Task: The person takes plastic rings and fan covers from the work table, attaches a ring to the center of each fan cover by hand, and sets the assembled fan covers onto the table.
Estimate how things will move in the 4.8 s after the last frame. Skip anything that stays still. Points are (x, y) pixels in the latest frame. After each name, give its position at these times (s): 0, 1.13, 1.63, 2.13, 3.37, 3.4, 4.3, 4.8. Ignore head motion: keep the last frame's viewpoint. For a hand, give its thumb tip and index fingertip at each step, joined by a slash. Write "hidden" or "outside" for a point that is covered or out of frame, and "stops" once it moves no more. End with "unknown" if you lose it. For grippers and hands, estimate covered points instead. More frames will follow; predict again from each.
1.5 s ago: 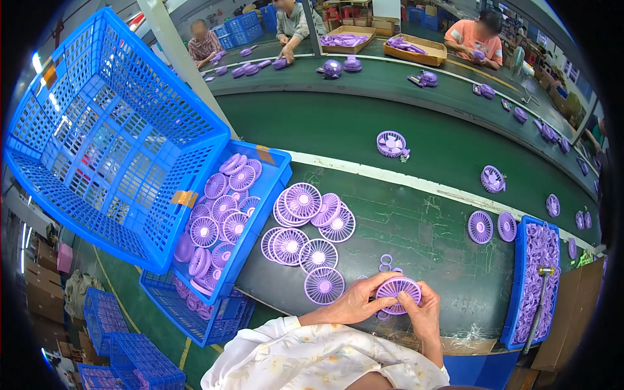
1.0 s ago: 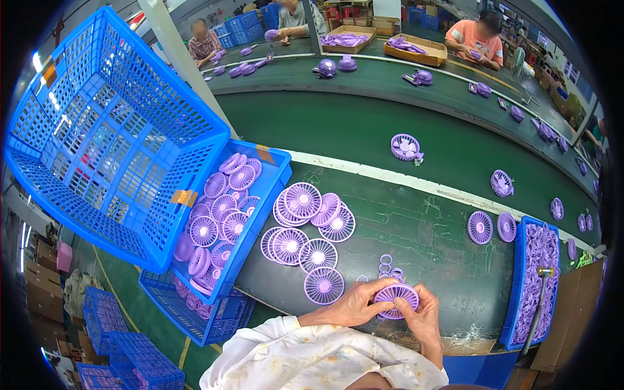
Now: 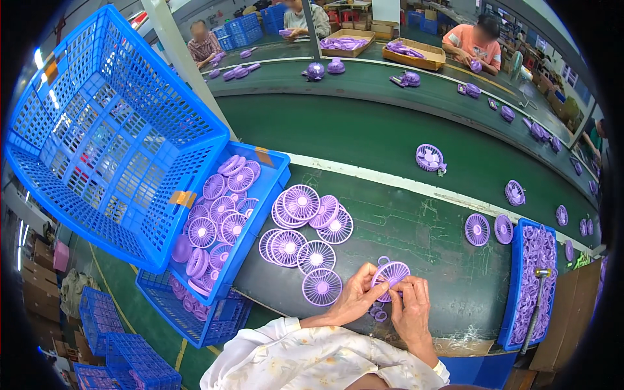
purple fan cover: (390, 280) (388, 282) (386, 289) (388, 288) (391, 272) (392, 273) (380, 268) (382, 270)
left hand: (386, 285)/(383, 279) (385, 288)/(382, 282) (384, 290)/(379, 286) (385, 286)/(381, 282) (387, 281)/(380, 281) (387, 281)/(380, 281) (369, 264)/(372, 261) (369, 268)/(374, 264)
right hand: (394, 292)/(398, 288) (396, 289)/(397, 283) (395, 295)/(398, 292) (396, 293)/(400, 291) (392, 286)/(396, 284) (392, 287)/(396, 285) (401, 290)/(399, 277) (388, 287)/(395, 272)

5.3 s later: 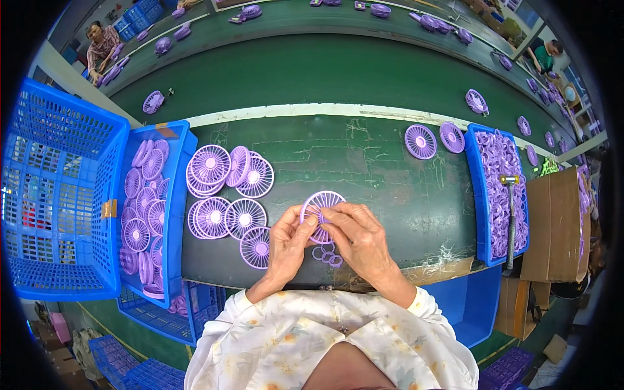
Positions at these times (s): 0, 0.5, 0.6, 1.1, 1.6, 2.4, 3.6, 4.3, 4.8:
purple fan cover: (324, 216) (331, 236) (335, 228) (348, 238) (361, 190) (385, 131) stops
purple fan cover: (238, 166) (238, 166) (238, 166) (238, 166) (238, 166) hidden (327, 224) (334, 237) (338, 177)
small purple plastic ring: (323, 217) (332, 236) (335, 230) (345, 239) hidden hidden hidden hidden hidden
small purple plastic ring: hidden hidden hidden hidden hidden (380, 228) (340, 230) (329, 236) hidden
left hand: (311, 218)/(316, 210) (324, 231)/(327, 221) (327, 226)/(327, 214) (340, 239)/(340, 224) (357, 201)/(362, 184) (282, 185)/(289, 134) (312, 217)/(317, 212) (321, 228)/(328, 225) (337, 187)/(335, 169)
right hand: (328, 229)/(326, 213) (329, 249)/(330, 224) (341, 236)/(352, 203) (359, 233)/(356, 223) (376, 228)/(386, 212) (380, 235)/(381, 232) (339, 239)/(341, 222) (336, 244)/(333, 231) (371, 224)/(379, 207)

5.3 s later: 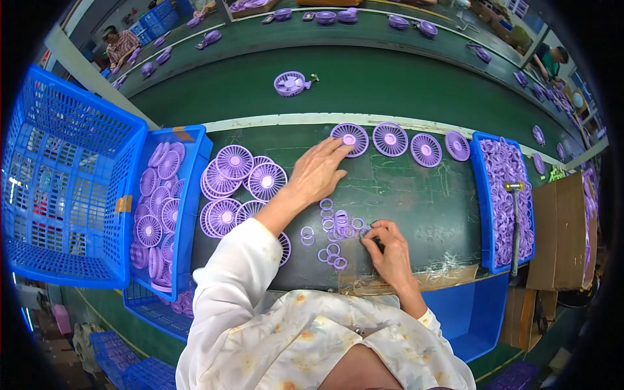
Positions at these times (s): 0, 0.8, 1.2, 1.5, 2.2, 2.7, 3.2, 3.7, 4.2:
purple fan cover: (267, 181) (311, 204) (334, 221) (340, 223) (350, 241) (361, 247) (345, 229) (344, 234) (355, 240)
small purple plastic ring: (366, 232) (355, 232) (351, 229) (340, 227) (342, 243) (344, 237) (346, 230) hidden hidden
left hand: (339, 174)/(347, 147) (307, 207)/(305, 199) (319, 217)/(326, 215) (327, 225)/(332, 218) (340, 241)/(340, 232) (353, 254)/(354, 238) (338, 231)/(342, 220) (336, 229)/(344, 225) (352, 243)/(353, 231)
right hand: (366, 241)/(371, 237) (359, 234)/(355, 220) (350, 239)/(353, 221) (342, 238)/(344, 222) (347, 243)/(353, 219) (361, 249)/(363, 244) (353, 238)/(361, 216) (346, 245)/(348, 230) (354, 247)/(361, 225)

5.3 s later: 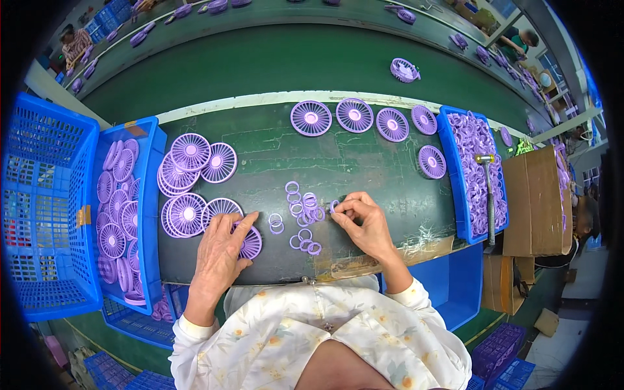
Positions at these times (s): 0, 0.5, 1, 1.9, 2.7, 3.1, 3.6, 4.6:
purple fan cover: (242, 242) (276, 222) (290, 216) (303, 220) (315, 230) (372, 180) (392, 169) (392, 169)
purple fan cover: (217, 162) (217, 162) (217, 162) (217, 162) (217, 162) (217, 162) (217, 162) (248, 167)
small purple plastic ring: (334, 207) (324, 216) (310, 221) (303, 221) hidden hidden hidden hidden
small purple plastic ring: (292, 187) (292, 187) (292, 187) (292, 187) (292, 187) (292, 187) (290, 186) (317, 206)
left hand: (246, 263)/(253, 215) (271, 215)/(270, 214) (274, 209)/(284, 207) (296, 225)/(299, 211) (315, 230)/(311, 220) (296, 219)/(284, 194) (254, 216)/(247, 199) (258, 183)/(236, 153)
right hand: (336, 217)/(335, 210) (329, 225)/(324, 207) (313, 230)/(311, 212) (310, 230)/(309, 216) (319, 235)/(321, 204) (370, 190)/(375, 180) (294, 193)/(301, 187) (317, 203)/(312, 196)

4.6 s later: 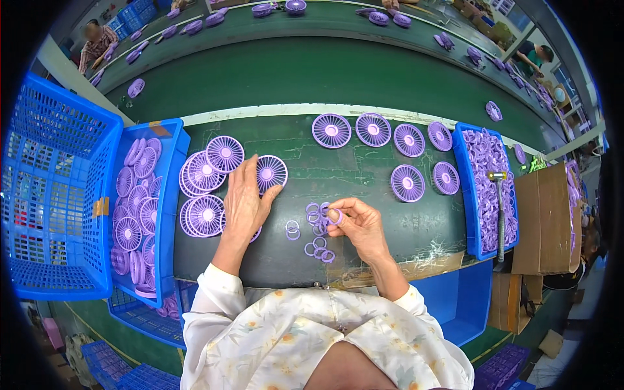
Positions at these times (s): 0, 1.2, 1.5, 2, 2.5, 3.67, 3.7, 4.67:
purple fan cover: (268, 175) (299, 213) (306, 215) (309, 234) (303, 192) (290, 132) stops
purple fan cover: (242, 223) (242, 223) (242, 223) (242, 223) (242, 223) (244, 225) (245, 225) (258, 223)
small purple plastic ring: (333, 215) (298, 214) (302, 218) hidden hidden hidden hidden hidden
left hand: (278, 191)/(257, 161) (292, 211)/(297, 206) (299, 210)/(305, 207) (305, 220)/(311, 224) (306, 197)/(302, 183) (263, 243)/(254, 203) (264, 243)/(255, 202) (235, 215)/(275, 194)
right hand: (333, 213)/(328, 207) (308, 222)/(305, 208) (311, 224)/(308, 209) (312, 243)/(309, 230) (336, 230)/(346, 199) (301, 249)/(299, 240) (301, 248)/(300, 239) (327, 217)/(318, 207)

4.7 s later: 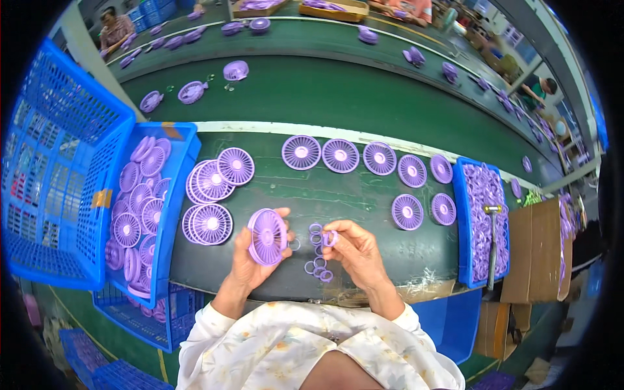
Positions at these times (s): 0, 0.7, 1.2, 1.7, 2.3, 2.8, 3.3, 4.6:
purple fan cover: (267, 236) (302, 228) (312, 233) (317, 239) (364, 203) (379, 198) stops
purple fan cover: (235, 166) (235, 166) (235, 166) (235, 166) (235, 166) (235, 166) (266, 192) (321, 253)
small purple plastic ring: (330, 238) (313, 233) (311, 234) hidden hidden hidden hidden hidden
small purple plastic ring: (326, 276) (326, 276) (326, 276) (326, 276) (323, 274) (352, 265) (343, 253) hidden
left hand: (246, 226)/(285, 210) (289, 225)/(297, 224) (298, 232)/(303, 228) (314, 238)/(314, 230) (356, 213)/(368, 203) (298, 185)/(291, 153) (269, 197)/(268, 175) (313, 241)/(317, 244)
right hand: (333, 237)/(325, 227) (315, 243)/(315, 227) (312, 243)/(312, 229) (316, 253)/(319, 233) (328, 286)/(331, 280) (357, 266)/(355, 260) (344, 248)/(340, 240) (325, 265)/(325, 255)

